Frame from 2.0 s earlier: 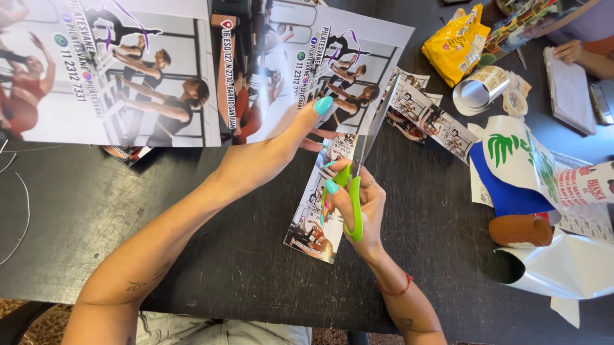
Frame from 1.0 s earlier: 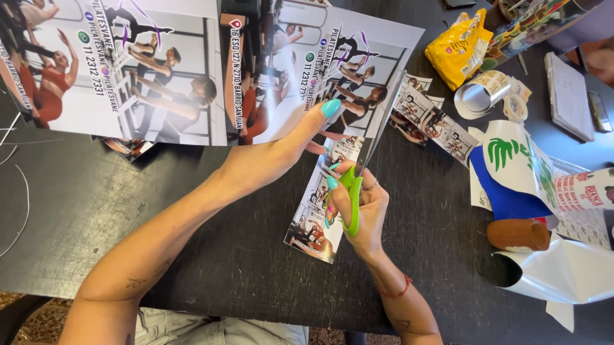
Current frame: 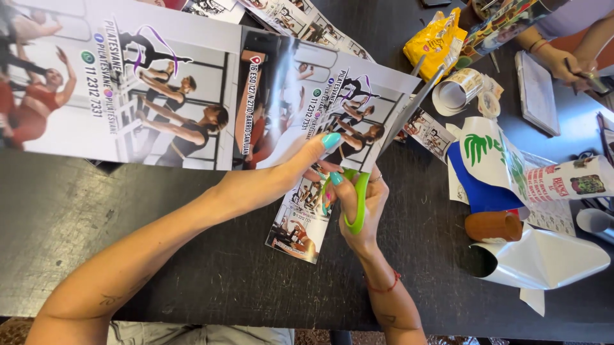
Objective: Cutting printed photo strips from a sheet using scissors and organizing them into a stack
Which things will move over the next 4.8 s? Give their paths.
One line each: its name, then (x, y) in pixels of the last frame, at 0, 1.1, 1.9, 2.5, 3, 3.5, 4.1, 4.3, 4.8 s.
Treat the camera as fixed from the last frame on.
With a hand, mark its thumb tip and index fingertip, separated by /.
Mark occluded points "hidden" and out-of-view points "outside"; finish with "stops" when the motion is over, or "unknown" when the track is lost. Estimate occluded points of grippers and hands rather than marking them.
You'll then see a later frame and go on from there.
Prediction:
green-handled scissors: (366, 168) (364, 169) outside outside outside (150, 136) (437, 110) (438, 101) (206, 158)
printed pilates photo flyer: (115, 91) (132, 76) hidden outside hidden hidden outside outside outside
printed pilates photo flyer: (317, 105) (318, 101) hidden outside outside outside (331, 73) (334, 67) outside
left hand: (326, 140)/(338, 138) (332, 135)/(336, 135) outside outside outside outside (185, 60)/(176, 8) (186, 45)/(165, 17) outside
right hand: (332, 174)/(339, 167) (334, 169)/(342, 176) outside outside outside (86, 181)/(117, 126) (374, 109)/(421, 94) (379, 103)/(420, 89) (182, 216)/(176, 173)

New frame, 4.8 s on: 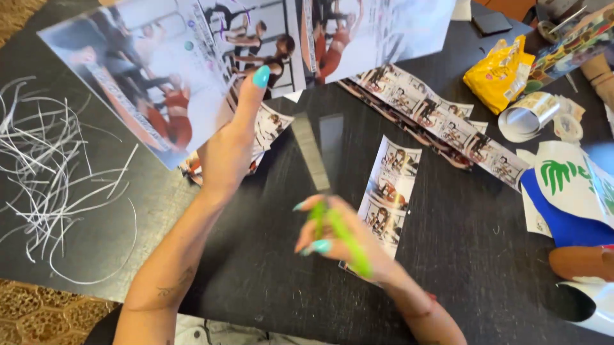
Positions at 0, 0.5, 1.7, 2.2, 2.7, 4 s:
green-handled scissors: (326, 201) (353, 189) (356, 192) (356, 192) (355, 193) (365, 195)
printed pilates photo flyer: (187, 72) (270, 107) (274, 111) (276, 113) (275, 114) (306, 131)
printed pilates photo flyer: (374, 34) (428, 81) (440, 94) (441, 96) (442, 98) (459, 129)
left hand: (259, 76)/(257, 56) (316, 123)/(333, 119) (321, 135)/(337, 119) (321, 137)/(340, 122) (324, 139)/(344, 119) (334, 150)/(353, 138)
right hand: (313, 246)/(301, 211) (328, 215)/(329, 182) (332, 212)/(333, 188) (332, 208)/(331, 195) (331, 208)/(331, 198) (340, 207)/(340, 189)

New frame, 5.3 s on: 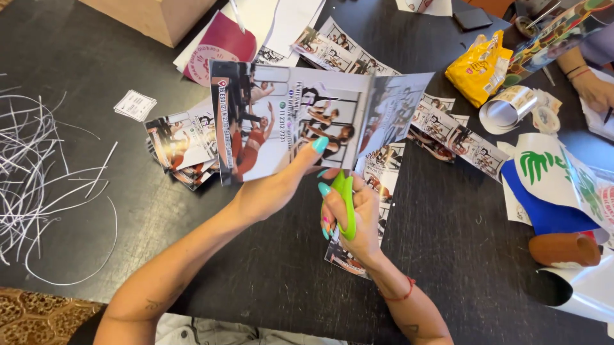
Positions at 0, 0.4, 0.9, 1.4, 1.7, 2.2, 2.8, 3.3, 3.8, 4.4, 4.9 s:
green-handled scissors: (345, 177) (297, 190) (421, 163) (338, 172) (338, 173) (337, 174) (336, 178) (336, 177) (352, 168) stops
printed pilates photo flyer: (286, 123) (235, 159) (308, 111) (261, 88) (258, 92) (258, 92) (260, 91) (263, 90) (293, 105) stops
printed pilates photo flyer: (393, 113) (312, 170) stops
left hand: (346, 144)/(329, 112) (264, 172)/(263, 170) (362, 162)/(347, 128) (331, 120)/(327, 115) (320, 122)/(324, 118) (320, 121)/(321, 123) (319, 124)/(323, 115) (320, 125)/(323, 110) (336, 142)/(337, 141) (338, 149)/(339, 144) (338, 149)/(338, 143)
right hand: (322, 187)/(323, 178) (282, 207)/(281, 198) (380, 176)/(395, 150) (316, 199)/(313, 170) (315, 193)/(313, 175) (314, 191)/(314, 176) (313, 190)/(315, 180) (312, 190)/(314, 182) (325, 183)/(331, 175) stops

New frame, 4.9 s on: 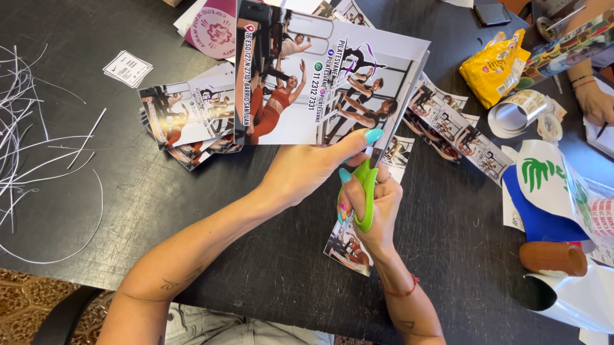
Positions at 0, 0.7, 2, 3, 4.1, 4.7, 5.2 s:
green-handled scissors: (372, 163) (375, 163) (295, 188) (348, 160) (345, 152) (346, 151) (480, 132)
printed pilates photo flyer: (321, 84) (326, 90) (181, 219) (318, 26) (312, 25) (319, 14) (365, 106)
left hand: (364, 141)/(365, 134) (369, 151)/(367, 127) (171, 313)/(198, 283) (340, 94)/(344, 80) (329, 86)/(340, 79) (335, 89)/(347, 83) (293, 134)/(304, 133)
right hand: (343, 174)/(347, 165) (348, 175)/(351, 168) (238, 233)/(268, 193) (315, 185)/(315, 151) (315, 168)/(316, 148) (317, 166)/(317, 151) (435, 133)/(454, 116)

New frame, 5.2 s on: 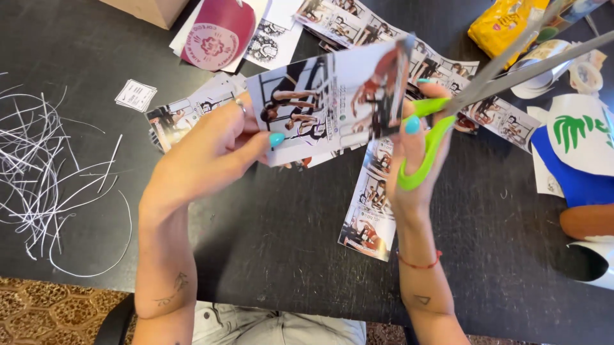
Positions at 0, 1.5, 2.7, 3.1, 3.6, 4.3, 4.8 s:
green-handled scissors: (451, 107) (504, 142) (462, 145) (457, 137) (476, 141) (443, 97) (416, 103)
printed pilates photo flyer: (331, 101) (176, 123) stops
printed pilates photo flyer: (312, 161) (312, 161) (185, 86) (243, 87) (277, 109) (360, 94) (345, 90)
left hand: (266, 138)/(276, 135) (294, 118)/(290, 103) (158, 78)/(134, 66) (210, 86)/(208, 73) (242, 106)/(238, 65) (310, 120)/(324, 125) (327, 130)/(328, 108)
right hand: (404, 116)/(425, 94) (497, 121)/(494, 116) (439, 141)/(456, 102) (425, 139)/(451, 97) (442, 136)/(475, 95) (403, 112)/(427, 99) (379, 118)/(401, 98)

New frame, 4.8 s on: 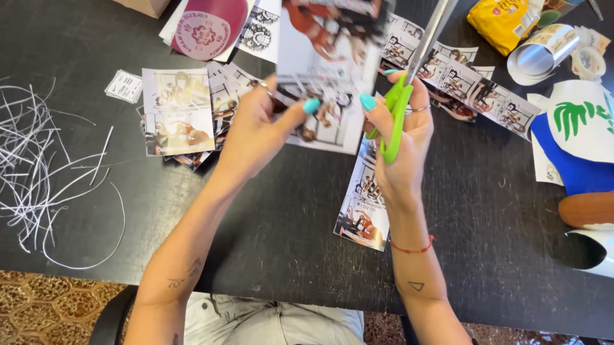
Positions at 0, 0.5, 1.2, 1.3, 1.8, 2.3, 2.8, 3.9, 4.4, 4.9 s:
green-handled scissors: (407, 84) (307, 127) (318, 126) (318, 125) (317, 126) (316, 126) (317, 130) (338, 146) (335, 125) (389, 91)
printed pilates photo flyer: (331, 69) (198, 40) (222, 45) (220, 45) (222, 45) (216, 47) (217, 48) (262, 39) (244, 35) (258, 39)
left hand: (316, 113)/(316, 90) (210, 62)/(188, 16) (234, 70)/(220, 41) (230, 69)/(213, 31) (233, 72)/(216, 35) (230, 71)/(213, 34) (230, 71)/(213, 29) (257, 90)/(259, 55) (252, 82)/(250, 51) (256, 84)/(249, 42)
right hand: (369, 100)/(393, 79) (282, 159)/(279, 120) (292, 143)/(293, 128) (291, 143)/(292, 127) (292, 141)/(295, 130) (292, 141)/(294, 132) (292, 140)/(295, 132) (306, 135)/(308, 117) (296, 138)/(295, 113) (344, 114)/(359, 82)

